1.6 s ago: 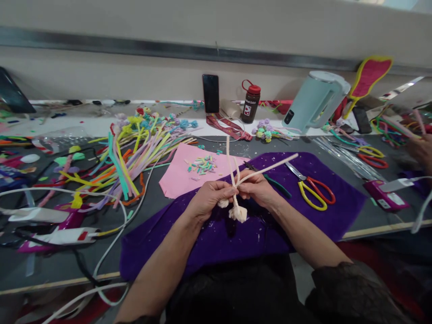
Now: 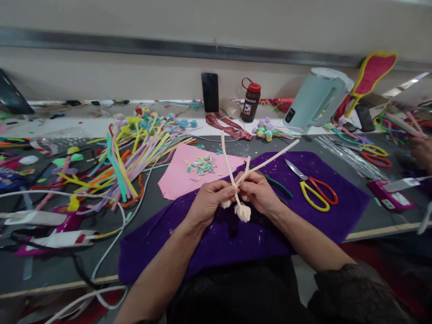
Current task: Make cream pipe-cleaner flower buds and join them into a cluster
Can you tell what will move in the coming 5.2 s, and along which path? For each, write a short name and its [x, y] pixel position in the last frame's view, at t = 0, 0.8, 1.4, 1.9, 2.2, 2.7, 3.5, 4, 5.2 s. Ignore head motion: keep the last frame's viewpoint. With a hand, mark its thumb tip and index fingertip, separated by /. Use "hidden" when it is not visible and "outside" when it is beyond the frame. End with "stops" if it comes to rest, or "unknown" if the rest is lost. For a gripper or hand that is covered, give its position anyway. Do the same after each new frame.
cream pipe-cleaner flower bud cluster: [236, 188] [236, 195] [232, 204] [234, 206] [235, 204] [233, 203] [247, 176] [233, 184] [230, 185]
left hand: [237, 189]/[235, 197] [237, 197]/[237, 204] [236, 207]/[236, 213] [235, 208]/[231, 213] [230, 206]/[231, 213] [233, 197]/[230, 211] [238, 191]/[237, 180] [231, 187]/[230, 183] [229, 183]/[230, 188]
right hand: [240, 186]/[238, 184] [238, 192]/[238, 189] [238, 202]/[233, 198] [237, 206]/[237, 209] [236, 202]/[240, 205] [236, 203]/[241, 207] [249, 180]/[248, 181] [234, 188]/[232, 189] [232, 186]/[230, 190]

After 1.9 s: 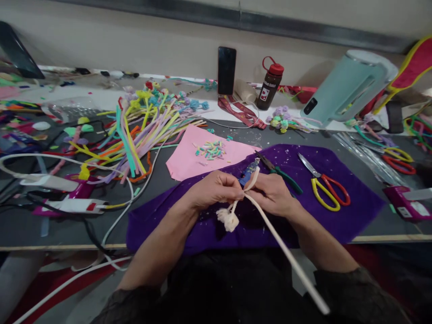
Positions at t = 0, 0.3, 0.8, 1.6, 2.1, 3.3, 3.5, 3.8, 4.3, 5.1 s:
cream pipe-cleaner flower bud cluster: [243, 193] [243, 192] [242, 191] [261, 164] [244, 171] [241, 171] [241, 171] [235, 168] [239, 176] [235, 173]
left hand: [244, 196]/[240, 200] [239, 193]/[239, 200] [244, 184]/[238, 198] [250, 179]/[248, 167] [242, 174]/[241, 169] [241, 170]/[241, 175] [241, 170]/[240, 177] [237, 165]/[235, 170] [242, 172]/[240, 177] [238, 169]/[237, 175]
right hand: [246, 193]/[246, 197] [244, 190]/[249, 194] [246, 191]/[250, 195] [263, 168]/[260, 169] [245, 175]/[242, 176] [243, 173]/[240, 177] [242, 172]/[240, 180] [257, 161]/[246, 163] [250, 169]/[246, 164] [252, 169]/[246, 162]

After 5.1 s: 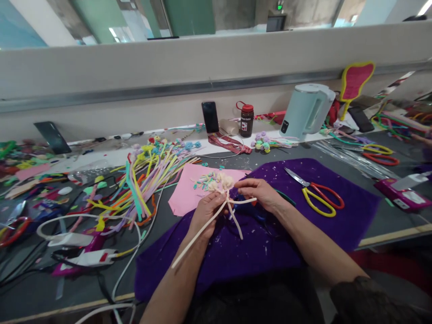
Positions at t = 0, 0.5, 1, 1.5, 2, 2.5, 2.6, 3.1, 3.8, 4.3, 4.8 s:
cream pipe-cleaner flower bud cluster: [227, 199] [231, 201] [228, 200] [232, 204] [229, 201] [236, 210] [236, 209] [234, 203] stops
left hand: [228, 195]/[229, 200] [231, 197]/[232, 204] [227, 196]/[229, 201] [233, 199]/[234, 205] [228, 197]/[228, 201] [236, 208]/[237, 209] [237, 209]/[238, 210] [236, 207]/[236, 202] [237, 208]/[231, 201] [237, 206]/[234, 202] [236, 207]/[230, 199]
right hand: [241, 192]/[237, 187] [243, 191]/[245, 192] [246, 185]/[244, 181] [239, 196]/[237, 194] [259, 176]/[261, 182] [243, 209]/[241, 207] [239, 213]/[238, 211] [236, 206]/[240, 208] [237, 207]/[239, 209] [237, 205]/[241, 205] [238, 205]/[238, 205]

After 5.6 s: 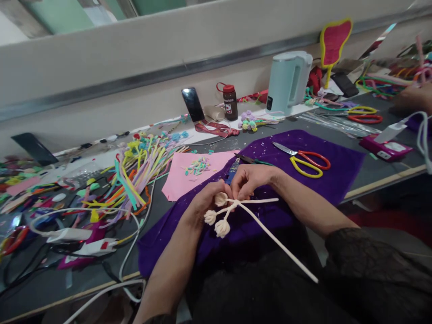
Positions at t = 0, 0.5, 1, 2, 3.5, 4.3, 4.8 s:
cream pipe-cleaner flower bud cluster: [236, 202] [238, 203] [216, 177] [219, 176] [217, 176] [217, 182] [218, 182]
left hand: [228, 184]/[233, 200] [236, 193]/[236, 197] [216, 175]/[215, 176] [220, 177]/[222, 180] [218, 177]/[220, 183] [219, 184]/[219, 188] [219, 182]/[220, 188]
right hand: [241, 201]/[237, 203] [233, 172]/[230, 171] [229, 185]/[219, 175] [221, 173]/[222, 173] [221, 175]/[221, 175] [221, 182]/[221, 182] [221, 181]/[221, 179]

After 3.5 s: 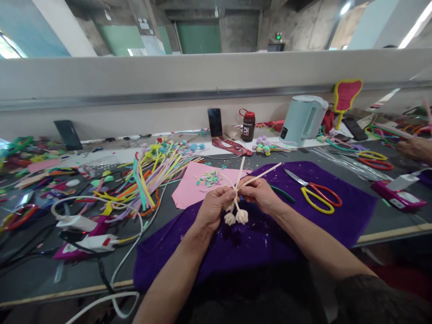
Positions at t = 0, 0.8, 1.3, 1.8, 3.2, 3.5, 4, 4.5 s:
cream pipe-cleaner flower bud cluster: [236, 192] [235, 198] [236, 197] [235, 195] [237, 201] [238, 203] [237, 195] [237, 192]
left hand: [237, 193]/[236, 199] [236, 199]/[235, 204] [237, 198]/[236, 203] [235, 192]/[238, 201] [238, 201]/[237, 206] [241, 203]/[240, 208] [238, 196]/[235, 201] [237, 194]/[234, 201]
right hand: [240, 191]/[239, 191] [238, 198]/[238, 198] [239, 197]/[238, 195] [237, 192]/[241, 195] [239, 202]/[235, 191] [241, 202]/[241, 197] [239, 193]/[242, 195] [238, 191]/[241, 194]

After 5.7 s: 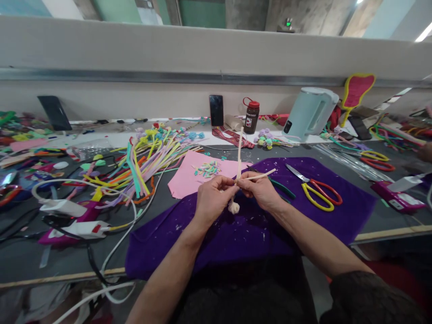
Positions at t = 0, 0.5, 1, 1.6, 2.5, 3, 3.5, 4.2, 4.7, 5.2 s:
cream pipe-cleaner flower bud cluster: [238, 182] [236, 185] [236, 183] [236, 184] [230, 186] [232, 189] stops
left hand: [239, 189]/[235, 184] [236, 188]/[236, 193] [237, 187]/[239, 184] [239, 189]/[237, 190] [232, 186]/[230, 189] [235, 190]/[232, 193] [238, 190]/[238, 193] [234, 190]/[233, 193] stops
right hand: [238, 182]/[240, 185] [237, 183]/[240, 187] [238, 182]/[238, 184] [238, 182]/[241, 185] [237, 187]/[236, 170] [239, 190]/[234, 189] [239, 187]/[243, 191] [240, 188]/[239, 183] [240, 189]/[237, 187] [239, 188]/[239, 186]

